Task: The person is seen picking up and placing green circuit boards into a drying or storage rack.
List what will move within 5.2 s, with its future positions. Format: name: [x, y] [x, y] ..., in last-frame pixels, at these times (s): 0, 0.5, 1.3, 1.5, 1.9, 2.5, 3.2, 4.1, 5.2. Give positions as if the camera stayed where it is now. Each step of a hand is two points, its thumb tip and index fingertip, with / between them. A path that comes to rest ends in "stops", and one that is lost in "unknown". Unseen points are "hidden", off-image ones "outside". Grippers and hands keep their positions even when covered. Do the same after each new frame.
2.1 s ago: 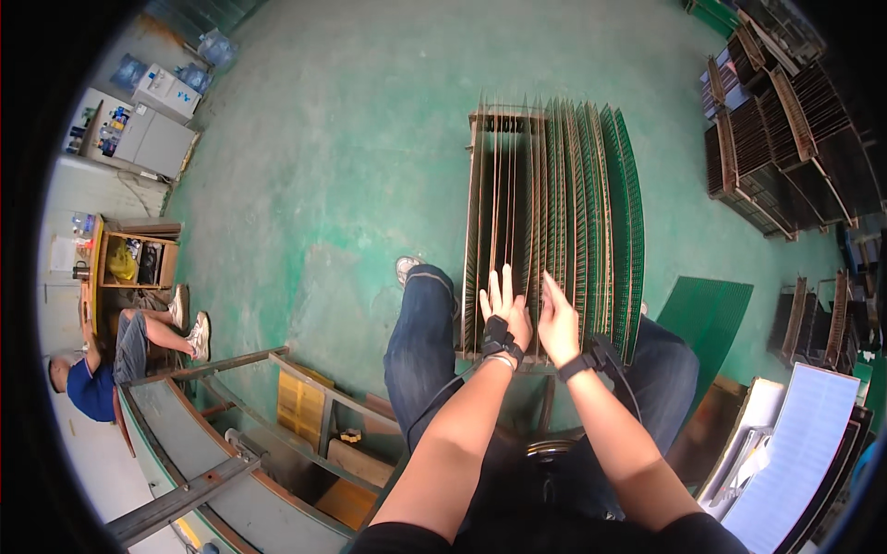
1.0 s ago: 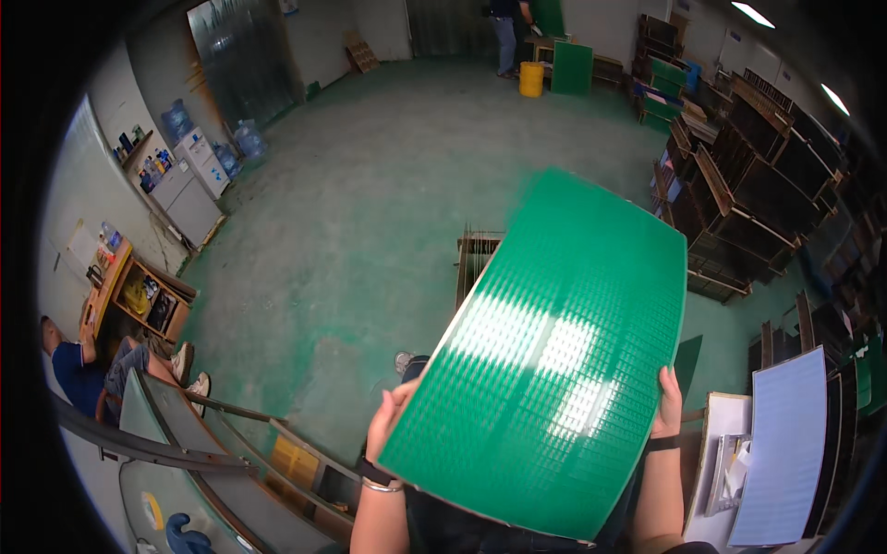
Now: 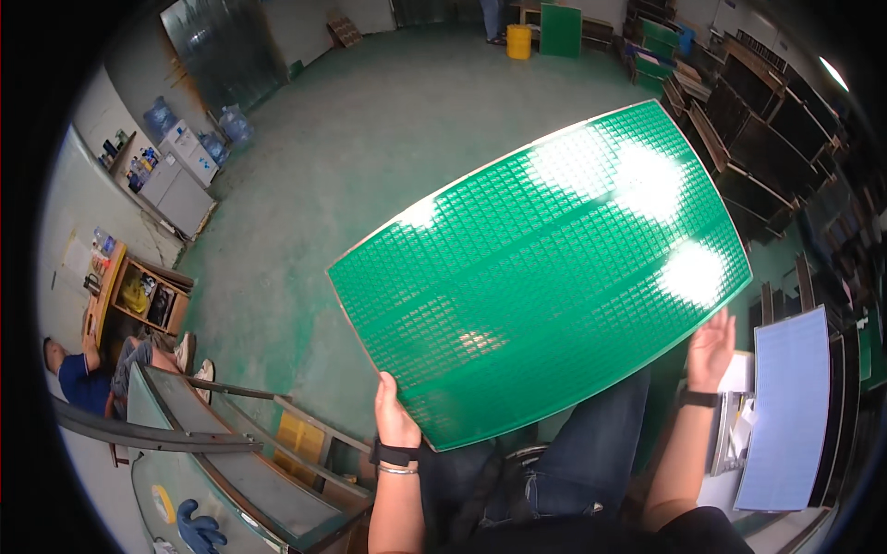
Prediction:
green circuit board: [547, 270] [566, 287] [546, 309] [557, 407] [573, 352] [569, 324] [554, 307] [590, 224] [513, 254]
left hand: [385, 372]/[401, 356] [345, 374]/[360, 365] [335, 362]/[337, 346] [362, 371]/[359, 353] [392, 355]/[407, 332] [418, 348]/[422, 322] [383, 357]/[377, 332] [503, 370]/[509, 358] [493, 334]/[486, 306]
right hand: [733, 320]/[722, 299] [759, 338]/[758, 313] [759, 317]/[758, 304] [771, 313]/[767, 295] [754, 330]/[746, 311] [744, 369]/[737, 355] [730, 364]/[725, 348] [629, 308]/[635, 285] [533, 295]/[538, 269]

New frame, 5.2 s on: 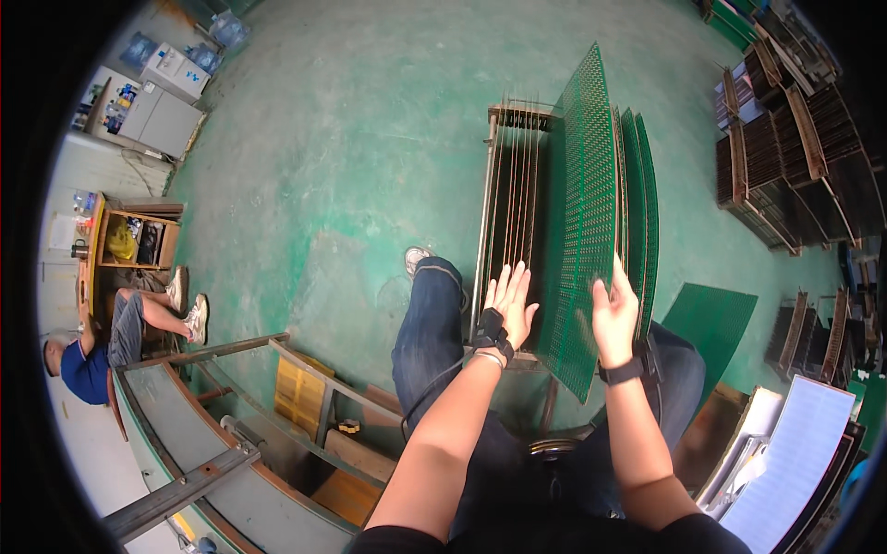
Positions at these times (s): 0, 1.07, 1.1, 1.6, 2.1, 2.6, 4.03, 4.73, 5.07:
green circuit board: [582, 222] [585, 220] [588, 221] [562, 213] hidden hidden hidden hidden hidden
green circuit board: hidden hidden hidden hidden [536, 231] [595, 306] [605, 420] [644, 382] [661, 377]
left hand: [531, 306]/[528, 270] [531, 306]/[527, 292] [532, 306]/[527, 295] [528, 307]/[526, 299] [528, 308]/[521, 304] [423, 396]/[449, 381] [339, 426]/[334, 409] [403, 399]/[398, 356] [400, 392]/[393, 355]
right hand: [598, 285]/[611, 249] [603, 283]/[617, 247] [606, 287]/[620, 251] [565, 275]/[572, 244] [596, 339]/[598, 313] [724, 342]/[709, 316] [813, 406]/[818, 391] [798, 407]/[803, 385] [794, 406]/[799, 381]

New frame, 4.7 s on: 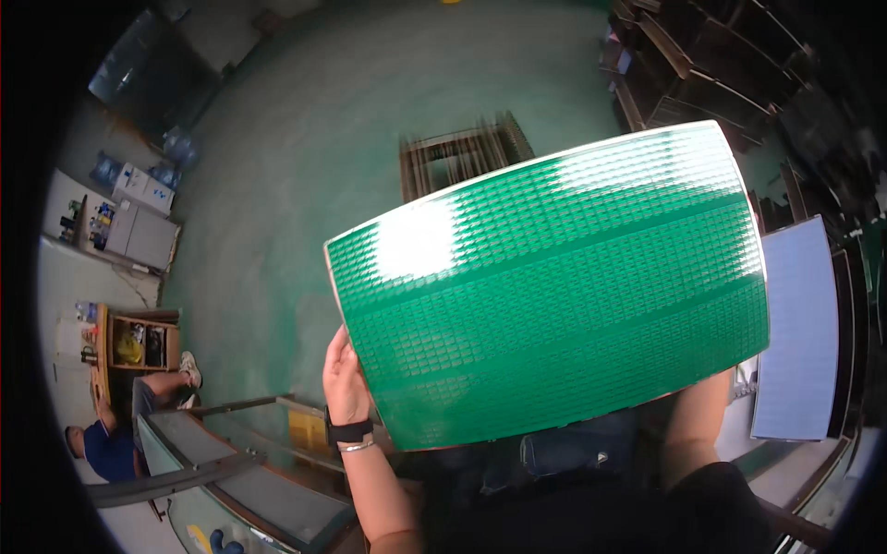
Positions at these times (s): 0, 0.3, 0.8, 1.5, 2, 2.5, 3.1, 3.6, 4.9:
green circuit board: [554, 284] [569, 276] [573, 176] [486, 199] [476, 204] [470, 215] hidden hidden hidden
green circuit board: hidden hidden hidden hidden hidden [435, 217] [404, 220] [510, 217] [523, 264]
left hand: [357, 348]/[350, 321] [358, 350]/[351, 327] [453, 313]/[453, 297] [431, 289]/[433, 279] [465, 279]/[455, 252] [465, 281]/[457, 273] [345, 302]/[359, 288] [359, 329]/[387, 301] [327, 342]/[329, 328]
right hand: [751, 251]/[740, 228] [740, 249]/[727, 223] [671, 287]/[637, 257] [503, 249]/[508, 222] [488, 231]/[487, 201] [509, 289]/[500, 265] [548, 271]/[541, 257] [636, 261]/[630, 236] [755, 254]/[753, 236]

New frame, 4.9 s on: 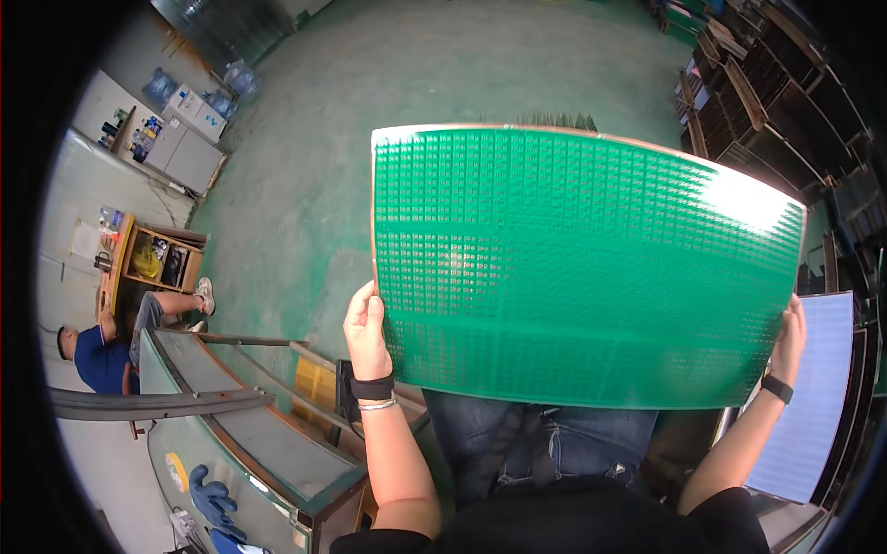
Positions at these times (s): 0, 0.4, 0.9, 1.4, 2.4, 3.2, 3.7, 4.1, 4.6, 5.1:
green circuit board: [589, 263] [600, 319] [609, 290] [636, 283] [557, 177] [530, 192] [523, 198] [516, 209] hidden hidden
green circuit board: hidden hidden hidden hidden hidden hidden hidden [489, 201] [495, 193] [516, 231]
left hand: [377, 296]/[381, 282] [409, 297]/[400, 276] [397, 299]/[401, 275] [396, 309]/[400, 288] [527, 319]/[533, 322] [493, 262]/[497, 243] [498, 263]/[500, 242] [497, 267]/[499, 251] [503, 257]/[503, 249] [409, 267]/[411, 266]
right hand: [788, 308]/[789, 291] [808, 309]/[805, 292] [799, 313]/[796, 292] [784, 296]/[782, 270] [607, 215]/[615, 193] [554, 216]/[558, 194] [535, 216]/[538, 194] [552, 283]/[547, 258] [577, 317]/[570, 295] [644, 266]/[623, 255]

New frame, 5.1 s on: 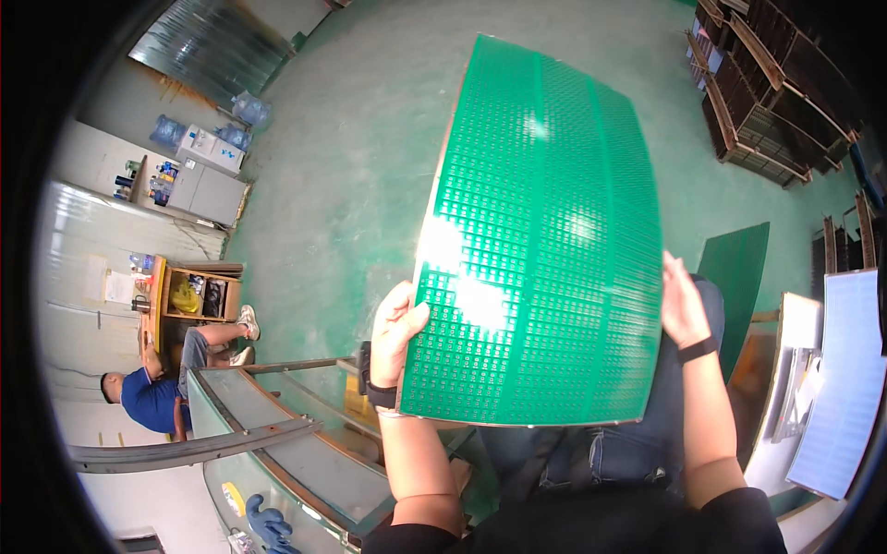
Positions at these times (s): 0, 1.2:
green circuit board: [541, 242] [648, 253]
left hand: [429, 303]/[432, 300] [407, 334]/[423, 325]
right hand: [680, 261]/[657, 250] [844, 332]/[843, 296]

